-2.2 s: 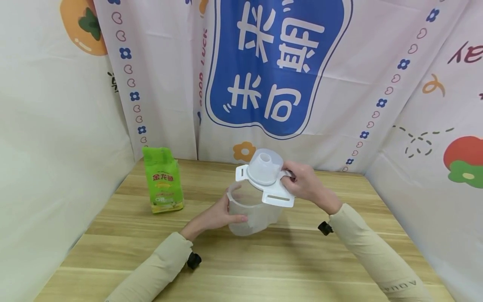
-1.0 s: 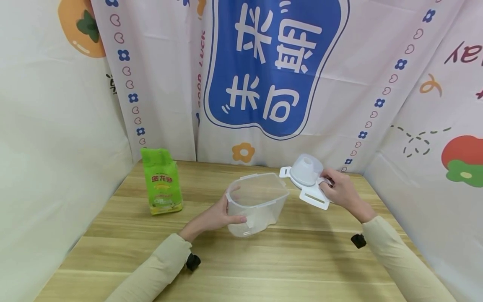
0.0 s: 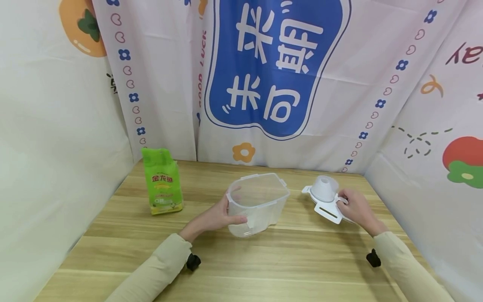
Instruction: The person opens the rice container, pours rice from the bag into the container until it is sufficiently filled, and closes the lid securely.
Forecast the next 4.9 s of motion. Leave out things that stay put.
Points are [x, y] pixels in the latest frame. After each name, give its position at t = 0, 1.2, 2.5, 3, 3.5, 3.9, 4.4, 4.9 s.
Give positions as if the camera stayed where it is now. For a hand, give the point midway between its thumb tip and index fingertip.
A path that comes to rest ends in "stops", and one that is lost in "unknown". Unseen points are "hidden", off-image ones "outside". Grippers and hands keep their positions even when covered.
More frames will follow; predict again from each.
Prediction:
white lid with measuring cup: [328, 198] [333, 208] [340, 209] stops
left hand: [237, 201] [238, 202] [237, 203] [229, 202] [217, 200] [202, 194] [178, 187] [152, 185]
right hand: [332, 199] [334, 207] [310, 198] [285, 199] [275, 196] [269, 193] [265, 190] [263, 190]

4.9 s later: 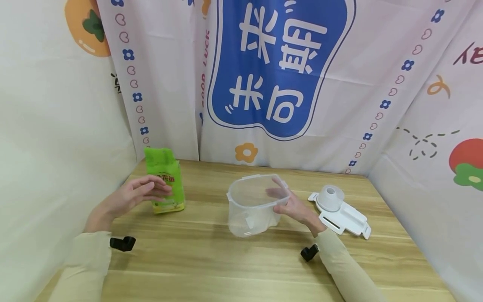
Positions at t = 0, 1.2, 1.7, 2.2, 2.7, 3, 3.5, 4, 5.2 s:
green rice bag: [166, 180] [166, 181] [167, 180] [166, 181] [166, 180] [167, 179] [166, 176] [156, 163] [159, 142]
left hand: [154, 184] [151, 173] [164, 188] [168, 195] [166, 197] [166, 196] [165, 193] [161, 182] [156, 150]

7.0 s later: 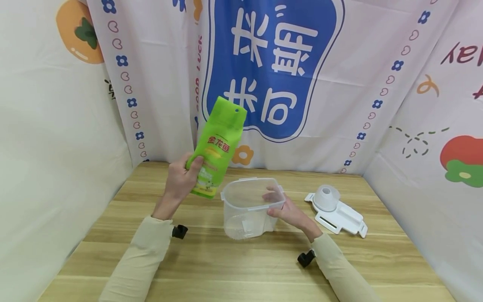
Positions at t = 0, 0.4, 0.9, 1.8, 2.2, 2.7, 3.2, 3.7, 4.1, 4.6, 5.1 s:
green rice bag: [217, 148] [228, 153] [235, 159] [237, 171] [237, 175] [235, 178] [237, 179] stops
left hand: [196, 160] [201, 163] [207, 163] [211, 169] [214, 171] [214, 173] [215, 173] [218, 174] stops

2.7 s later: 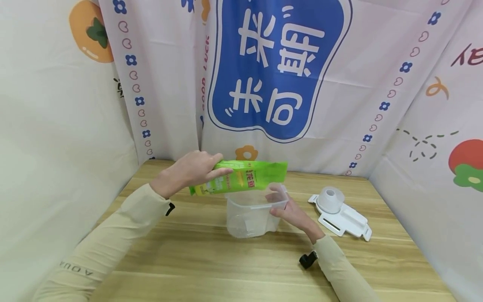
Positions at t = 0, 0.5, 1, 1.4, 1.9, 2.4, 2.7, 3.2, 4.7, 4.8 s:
left hand: [218, 171] [219, 172] [222, 172] [223, 173] [224, 174] [225, 171] [226, 170] stops

